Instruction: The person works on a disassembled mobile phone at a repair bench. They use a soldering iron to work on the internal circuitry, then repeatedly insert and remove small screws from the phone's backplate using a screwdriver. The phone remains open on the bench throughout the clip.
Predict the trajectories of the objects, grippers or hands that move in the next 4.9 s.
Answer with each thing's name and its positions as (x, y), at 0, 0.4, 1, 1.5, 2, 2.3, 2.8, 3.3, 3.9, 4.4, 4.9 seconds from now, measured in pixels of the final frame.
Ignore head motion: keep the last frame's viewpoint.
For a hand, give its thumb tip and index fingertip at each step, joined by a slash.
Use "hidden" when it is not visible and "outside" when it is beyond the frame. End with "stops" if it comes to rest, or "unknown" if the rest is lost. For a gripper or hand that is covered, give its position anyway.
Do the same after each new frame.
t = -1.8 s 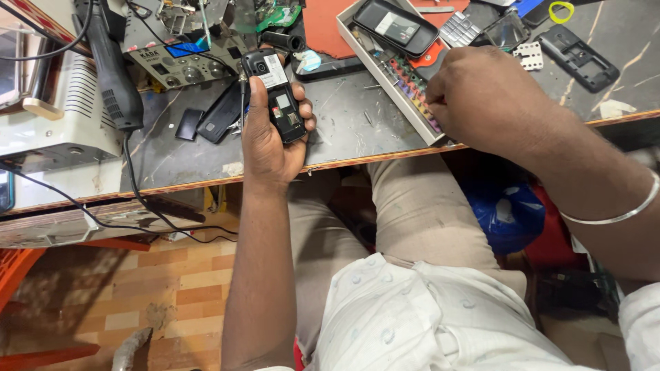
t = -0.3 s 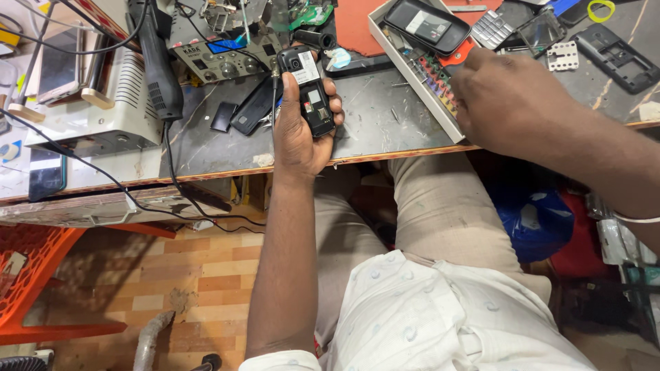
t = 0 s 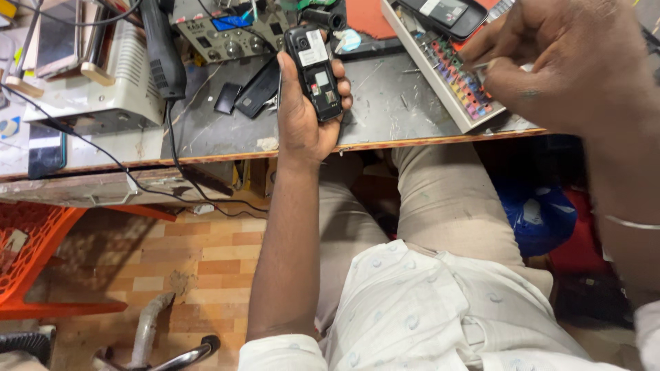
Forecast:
small metal screwdriver bit: (475, 67) (360, 103) (337, 109) (333, 113) hidden hidden hidden (502, 59) (466, 94) hidden hidden
left hand: (276, 61)/(320, 39) (276, 60)/(323, 37) (273, 62)/(327, 59) (272, 64)/(326, 63) (268, 66)/(321, 59) (265, 69)/(318, 58) (257, 69)/(305, 35) stops
right hand: (494, 65)/(502, 65) (368, 117)/(363, 108) (340, 110)/(353, 107) (331, 112)/(353, 110) (329, 115)/(346, 111) (327, 120)/(342, 114) (419, 79)/(410, 67) (505, 61)/(504, 52) (474, 98)/(474, 86) (477, 98)/(476, 91) (476, 101)/(477, 94)

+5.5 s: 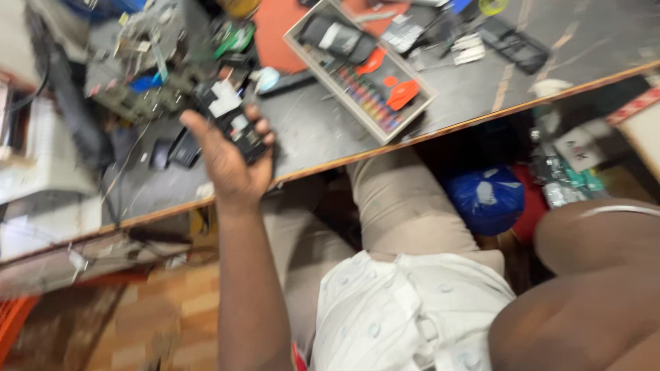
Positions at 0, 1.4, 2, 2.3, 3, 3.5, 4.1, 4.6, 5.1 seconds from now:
black phone with open back and white label: (233, 120) (237, 119) (242, 114) stops
small metal screwdriver bit: hidden hidden (315, 134) (278, 141) (262, 146) hidden hidden (270, 147) hidden
left hand: (181, 118)/(223, 77) (187, 118)/(231, 82) (191, 114)/(237, 80) (193, 114)/(240, 82) (193, 116)/(240, 90) (189, 120)/(243, 101) (186, 118)/(239, 91) (191, 117)/(243, 96) (188, 123)/(245, 98)
right hand: outside (369, 94)/(380, 86) (322, 138)/(312, 124) (284, 142)/(283, 134) (268, 147)/(273, 139) (274, 150)/(270, 144) (272, 154)/(273, 141) (281, 147)/(282, 139) (281, 147)/(292, 142)

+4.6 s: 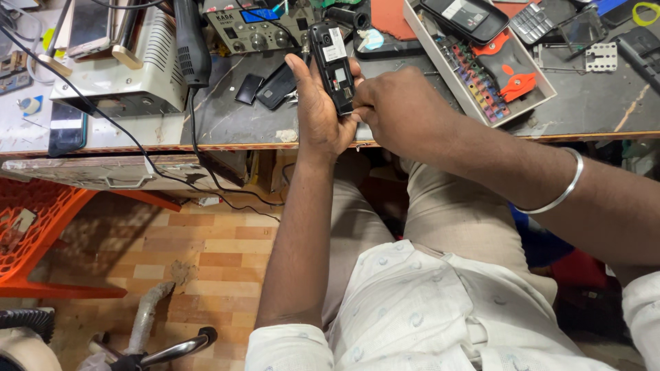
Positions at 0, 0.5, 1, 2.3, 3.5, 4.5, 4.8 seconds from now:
small metal screwdriver bit: (350, 112) hidden hidden (389, 116) (516, 73) (527, 68) (517, 84)
left hand: (284, 62)/(338, 54) (282, 66)/(341, 56) (284, 63)/(340, 47) (274, 65)/(334, 33) (270, 63)/(332, 32) (267, 65)/(338, 41) (267, 63)/(331, 32)
right hand: (360, 115)/(363, 107) (361, 115)/(373, 113) (364, 124)/(365, 114) (396, 126)/(392, 113) (529, 79)/(528, 70) (531, 75)/(533, 65) (529, 75)/(530, 65)

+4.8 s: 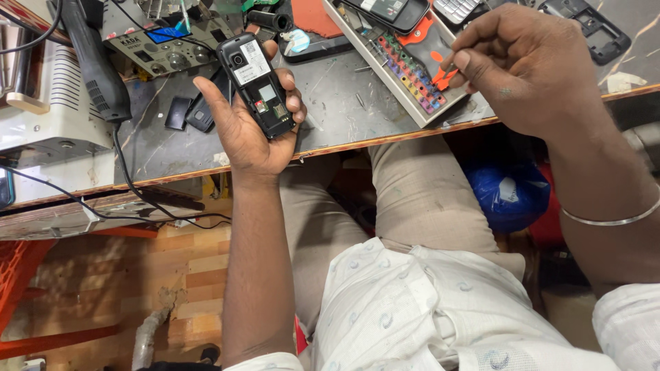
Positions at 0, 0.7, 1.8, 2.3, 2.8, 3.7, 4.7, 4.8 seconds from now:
black phone housing with grey label: (386, 8) (386, 8) (386, 8) (386, 8) (382, 0) outside stops
small metal screwdriver bit: (450, 69) (428, 76) hidden hidden hidden hidden hidden hidden
left hand: (190, 84)/(255, 39) (196, 84)/(260, 44) (201, 82)/(260, 39) (199, 81)/(263, 42) (197, 81)/(269, 47) (201, 77)/(276, 46) (201, 77)/(278, 50) (199, 76)/(271, 47)
right hand: (459, 58)/(459, 48) (435, 74)/(436, 66) (429, 84)/(431, 73) (439, 75)/(435, 51) (417, 28)/outside (412, 29)/(402, 27) unknown

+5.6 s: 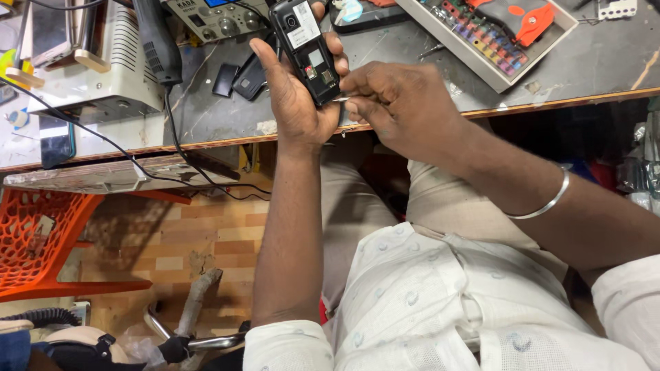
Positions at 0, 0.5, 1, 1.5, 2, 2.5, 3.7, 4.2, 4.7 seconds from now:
black phone with open back and white label: (306, 53) (302, 50) (301, 50) (300, 51) (301, 51) (301, 51) (294, 59) stops
small metal screwdriver bit: (340, 99) (329, 95) (327, 96) (326, 97) (325, 98) hidden hidden hidden hidden
left hand: (249, 51)/(316, 15) (244, 57)/(309, 14) (245, 56)/(306, 11) (244, 55)/(306, 13) (244, 56)/(307, 11) (244, 56)/(304, 6) (239, 58)/(300, 21) stops
right hand: (352, 103)/(344, 85) (329, 94)/(347, 90) (326, 94)/(345, 89) (325, 96)/(342, 90) (326, 97)/(341, 92) (326, 99)/(334, 93) outside outside (478, 1)/outside

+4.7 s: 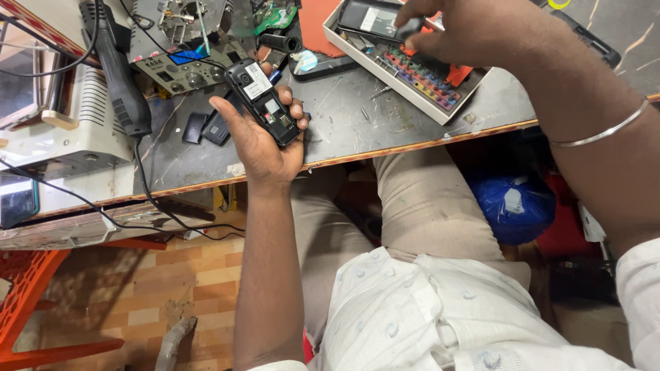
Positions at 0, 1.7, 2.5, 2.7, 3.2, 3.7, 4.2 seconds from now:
left hand: (209, 105)/(267, 70) (215, 103)/(268, 62) (215, 99)/(269, 58) (215, 99)/(269, 58) (217, 98)/(272, 60) (219, 98)/(273, 64) (222, 100)/(274, 66)
right hand: (419, 47)/(412, 25) (405, 46)/(401, 37) unknown

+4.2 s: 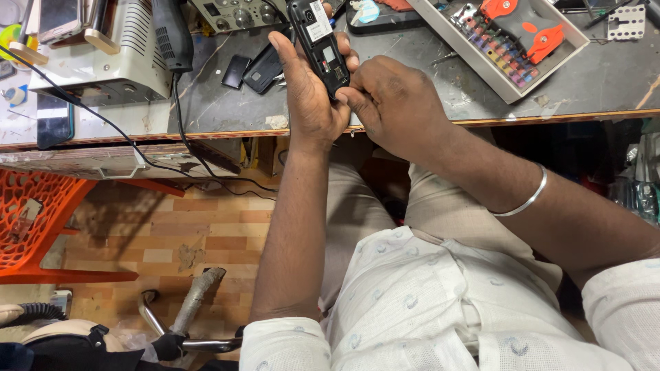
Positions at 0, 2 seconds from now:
right hand: (342, 97)/(359, 90) outside/(500, 6)

